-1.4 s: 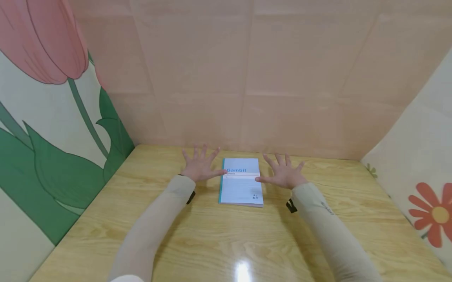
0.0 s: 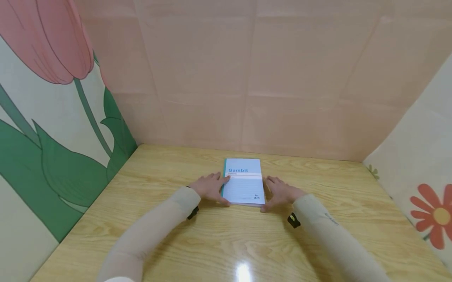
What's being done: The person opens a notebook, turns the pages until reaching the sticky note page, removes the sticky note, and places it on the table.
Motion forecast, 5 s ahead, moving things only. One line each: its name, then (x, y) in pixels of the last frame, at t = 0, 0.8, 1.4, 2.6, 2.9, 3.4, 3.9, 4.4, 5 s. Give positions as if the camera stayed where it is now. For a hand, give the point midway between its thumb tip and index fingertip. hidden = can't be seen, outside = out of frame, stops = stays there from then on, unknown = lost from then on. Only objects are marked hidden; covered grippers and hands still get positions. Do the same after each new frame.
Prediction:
light blue notebook: (243, 182) (243, 182) (243, 173) (243, 174) (242, 181) (242, 182) (236, 180) (226, 179) (223, 179)

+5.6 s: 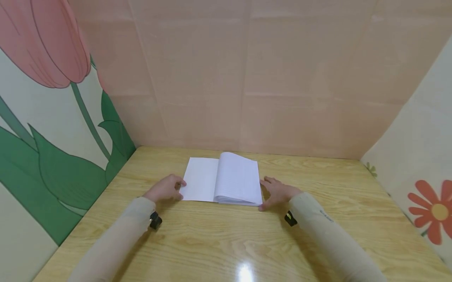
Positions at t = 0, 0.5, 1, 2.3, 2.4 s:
left hand: (192, 192) (193, 192) (194, 184) (252, 179) (253, 183)

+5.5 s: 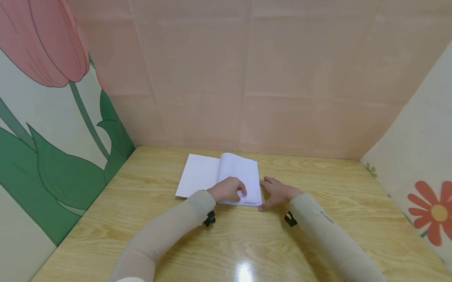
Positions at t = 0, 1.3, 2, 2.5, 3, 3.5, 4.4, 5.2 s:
left hand: (251, 199) (220, 174) (197, 185) (194, 192) (193, 196) (193, 196) (193, 195) (217, 171)

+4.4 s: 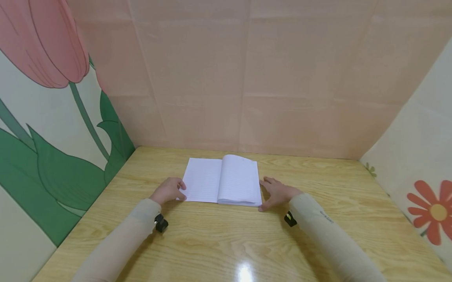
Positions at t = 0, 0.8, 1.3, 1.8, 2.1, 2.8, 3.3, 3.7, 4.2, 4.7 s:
left hand: (193, 195) (217, 172) (250, 180) (255, 197) (254, 199) (255, 201) (254, 193) (253, 195) (253, 198) (252, 193)

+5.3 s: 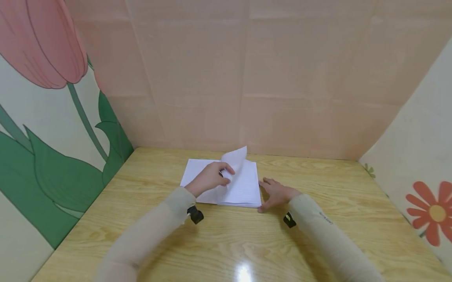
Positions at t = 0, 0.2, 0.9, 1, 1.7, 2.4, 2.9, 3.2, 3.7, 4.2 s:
left hand: (240, 179) (232, 177) (206, 180) (202, 182) (195, 192) (193, 197) (193, 198) (193, 197) (193, 196) (193, 193)

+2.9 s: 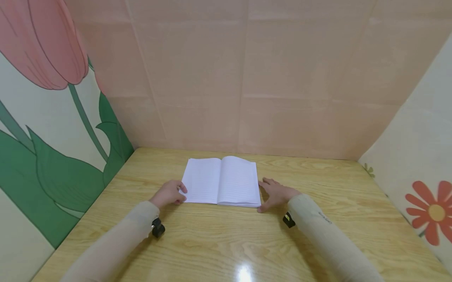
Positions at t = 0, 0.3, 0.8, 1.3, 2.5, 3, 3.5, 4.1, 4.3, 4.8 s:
left hand: (193, 198) (193, 197) (193, 196) (193, 193) (258, 184) (259, 196) (259, 200) (259, 199) (258, 194) (258, 195)

